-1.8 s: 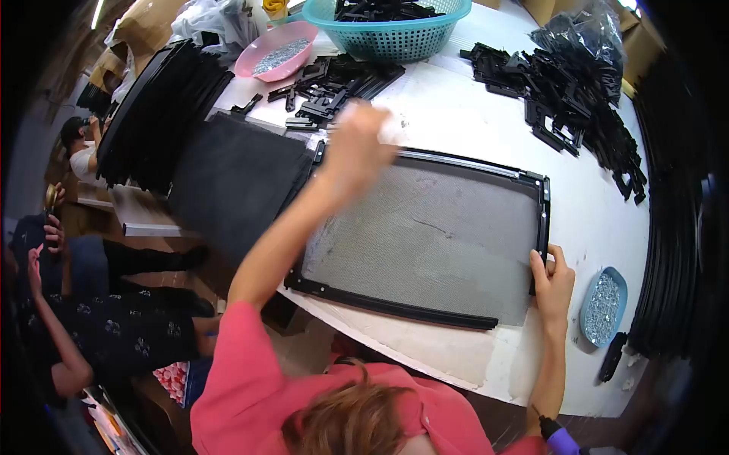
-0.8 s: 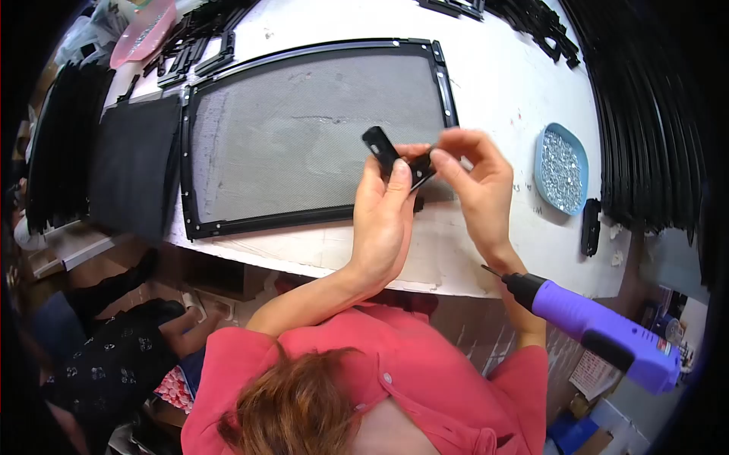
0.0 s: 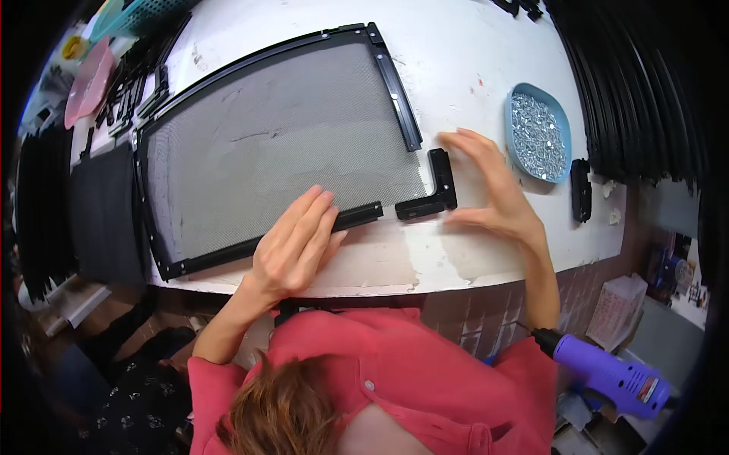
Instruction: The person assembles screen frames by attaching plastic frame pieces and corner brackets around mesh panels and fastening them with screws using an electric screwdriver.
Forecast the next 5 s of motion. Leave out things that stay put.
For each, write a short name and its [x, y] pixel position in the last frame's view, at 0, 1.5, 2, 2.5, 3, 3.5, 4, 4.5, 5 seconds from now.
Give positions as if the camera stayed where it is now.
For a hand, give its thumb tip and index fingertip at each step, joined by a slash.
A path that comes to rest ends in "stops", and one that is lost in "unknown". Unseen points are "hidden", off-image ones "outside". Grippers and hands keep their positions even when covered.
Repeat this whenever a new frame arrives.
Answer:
black-framed mesh screen: [277, 150] [275, 111] [272, 158] stops
purple electric screwdriver: [601, 370] [601, 370] [601, 370] [601, 370] [578, 387] [541, 380] [521, 376] [570, 336] [553, 185]
small silver screw: hidden hidden hidden [498, 167] [457, 216] [417, 259] [384, 292] [378, 259] [386, 192]
left hand: [335, 225]/[330, 210] [409, 117]/[477, 72] [406, 119]/[453, 76] [499, 168]/[507, 181] [393, 275]/[375, 266] [392, 290]/[377, 284] [385, 296]/[376, 291] [406, 291]/[401, 241] [383, 222]/[396, 206]
right hand: [448, 220]/[451, 139] [463, 184]/[461, 165] [527, 133]/[528, 128] [497, 156]/[505, 150] [592, 403]/[580, 421] outside/[603, 359] [466, 447]/[517, 372] [531, 410]/[590, 306] [465, 178]/[468, 107]

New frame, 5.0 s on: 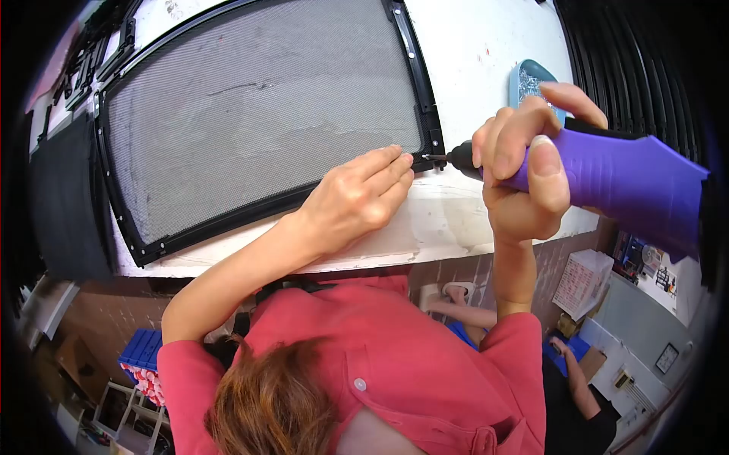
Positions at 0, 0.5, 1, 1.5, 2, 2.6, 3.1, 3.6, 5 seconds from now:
black-framed mesh screen: [262, 114] [274, 96] [274, 96] [274, 96] [274, 96] [274, 96] [259, 114] [256, 110] [265, 109]
purple electric screwdriver: [592, 173] [657, 273] [621, 315] [617, 321] [610, 328] [596, 314] [583, 193] [579, 180] [623, 299]
small silver screw: hidden hidden hidden hidden [476, 221] [433, 227] [378, 195] hidden hidden
left hand: [389, 188]/[405, 171] [416, 168]/[418, 148] [531, 99]/[528, 99] [553, 108]/[544, 106] [475, 212]/[468, 189] [435, 209]/[433, 197] [380, 188]/[380, 144] [384, 186]/[379, 145] [549, 94]/[549, 89]
right hand: [521, 153]/[528, 81] [656, 318]/[692, 271] [615, 338]/[645, 286] [606, 334]/[633, 283] [618, 370]/[651, 318] [580, 380]/[623, 304] [544, 190]/[524, 89] [480, 165]/[477, 100] [622, 328]/[648, 266]

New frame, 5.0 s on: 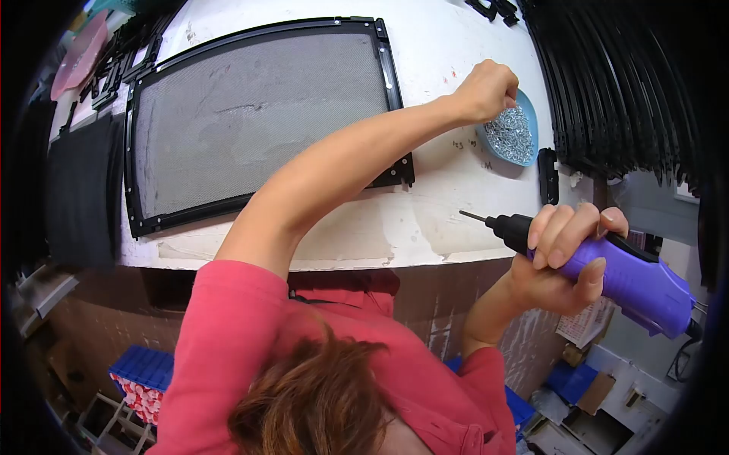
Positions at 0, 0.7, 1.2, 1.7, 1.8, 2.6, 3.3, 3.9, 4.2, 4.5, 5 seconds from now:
black-framed mesh screen: [260, 119] [260, 119] [260, 119] [265, 125] [266, 126] [245, 116] hidden hidden hidden hidden hidden
purple electric screwdriver: [604, 271] [566, 313] [579, 234] [518, 92] [516, 89] [593, 322] stops
small silver screw: hidden [416, 186] [405, 185] [378, 108] [376, 106] hidden hidden hidden hidden hidden hidden
left hand: [512, 103]/[511, 99] [409, 163]/[414, 166] [399, 170]/[409, 167] [390, 193]/[390, 146] [390, 192]/[388, 145] [107, 178]/[89, 185] unknown
right hand: [598, 281]/[609, 208] [538, 369]/[590, 274] [574, 275]/[577, 157] [473, 73]/[458, 45] [458, 72]/[442, 54] [493, 111]/[453, 95] [465, 108]/[422, 83] [435, 108]/[431, 112] [425, 104]/[420, 112] [421, 108]/[414, 110] [418, 113]/[412, 114]

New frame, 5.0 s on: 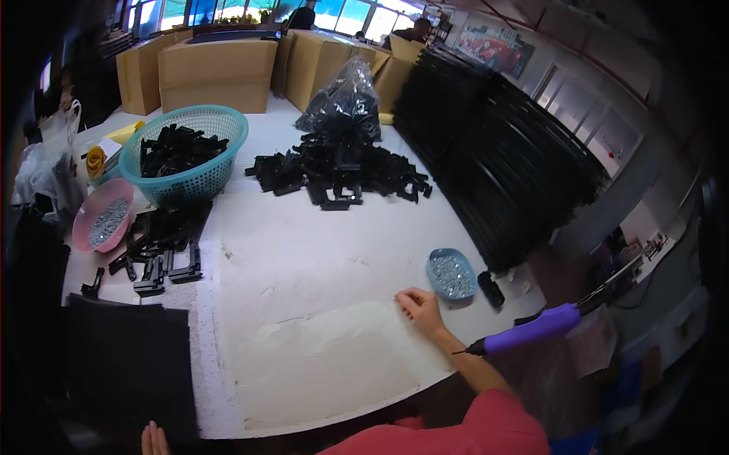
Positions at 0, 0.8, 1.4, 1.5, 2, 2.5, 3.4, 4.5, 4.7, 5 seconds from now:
gray mesh sheet: [128, 370] [139, 371] [283, 338] [275, 344] [265, 363] [327, 308] [341, 286] [324, 288] [325, 287] [334, 292]
black L-shaped corner bracket: hidden hidden hidden hidden hidden hidden [355, 197] [309, 365] [315, 368] [320, 371]
left hand: [156, 437]/[160, 429] [151, 448]/[152, 433] [355, 371]/[349, 364] [327, 393]/[291, 363] [267, 454]/[266, 437] [334, 370]/[327, 349] [340, 208]/[346, 203] [311, 382]/[299, 371] [318, 381]/[307, 366] [324, 380]/[310, 365]
right hand: [401, 297]/[397, 299] [425, 294]/[412, 298] [349, 322]/[337, 333] [345, 330]/[335, 335] [348, 345]/[338, 343] [370, 331]/[351, 323] [341, 344]/[333, 327] [347, 328]/[330, 327] [347, 338]/[329, 336] [350, 348]/[333, 343]

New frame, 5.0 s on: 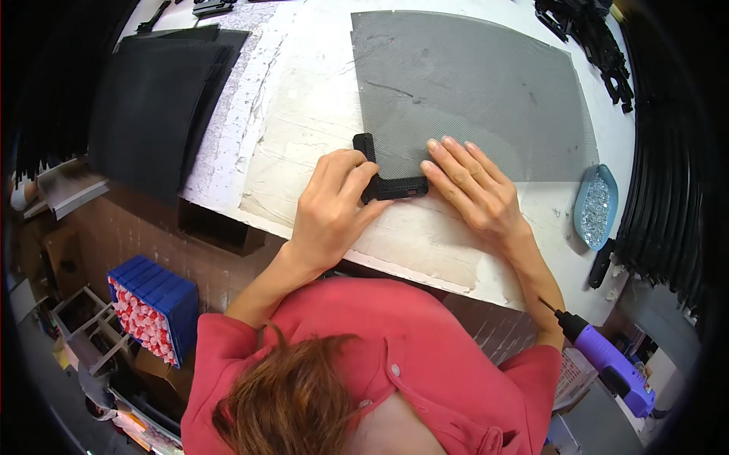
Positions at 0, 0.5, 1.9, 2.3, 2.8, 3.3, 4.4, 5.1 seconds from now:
purple electric screwdriver: [607, 364] [607, 364] [607, 364] [607, 364] [607, 364] [597, 348] [580, 338] [538, 263]
black L-shaped corner bracket: [383, 184] [406, 185] [437, 211] [411, 212] [411, 212] [411, 212] [411, 212] [400, 203]
small silver screw: hidden hidden hidden [516, 219] [509, 217] hidden [438, 244] hidden
left hand: [379, 200]/[374, 170] [400, 195]/[405, 166] [430, 227]/[437, 200] [551, 240]/[550, 251] [533, 238]/[537, 234] [455, 290]/[459, 283] [426, 254]/[423, 164] [405, 215]/[403, 156]
right hand: [445, 183]/[429, 160] [473, 201]/[461, 174] [604, 209]/[605, 209] [554, 241]/[563, 242] [536, 283]/[536, 251] [603, 415]/[632, 357] [568, 413]/[593, 337] [452, 272]/[450, 167]

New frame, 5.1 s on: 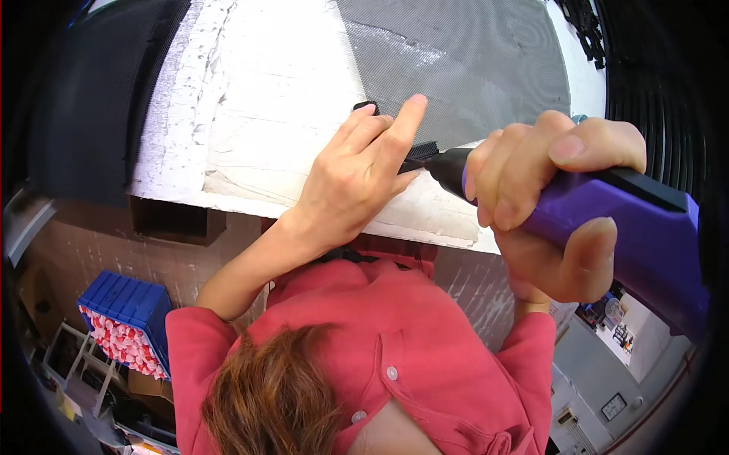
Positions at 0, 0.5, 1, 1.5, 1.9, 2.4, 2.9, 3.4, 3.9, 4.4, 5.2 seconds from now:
purple electric screwdriver: [592, 216] [593, 220] [598, 219] [597, 311] [597, 311] [558, 402] [606, 335] [545, 386] [493, 210] [403, 226] [578, 245]
black L-shaped corner bracket: [415, 156] [418, 152] [416, 154] [277, 96] [389, 149] [373, 151] [391, 158] [382, 163] [384, 158] [386, 155] [352, 166]
left hand: [412, 170]/[423, 100] [411, 166]/[425, 98] [407, 170]/[422, 102] [383, 173]/[403, 83] [396, 160]/[392, 107] [388, 163]/[394, 107] [392, 170]/[403, 130] [395, 168]/[392, 79] [393, 164]/[372, 71] [394, 168]/[372, 72] [391, 189]/[385, 82]
right hand: [606, 241]/[557, 114] [560, 214]/[529, 110] [591, 268]/[599, 178] [633, 158]/[610, 82] [594, 347]/[622, 334] [560, 376]/[567, 396] [588, 332]/[641, 281] outside/[672, 323] [611, 350]/[579, 78] [534, 401]/[487, 144] [511, 371]/[505, 167]

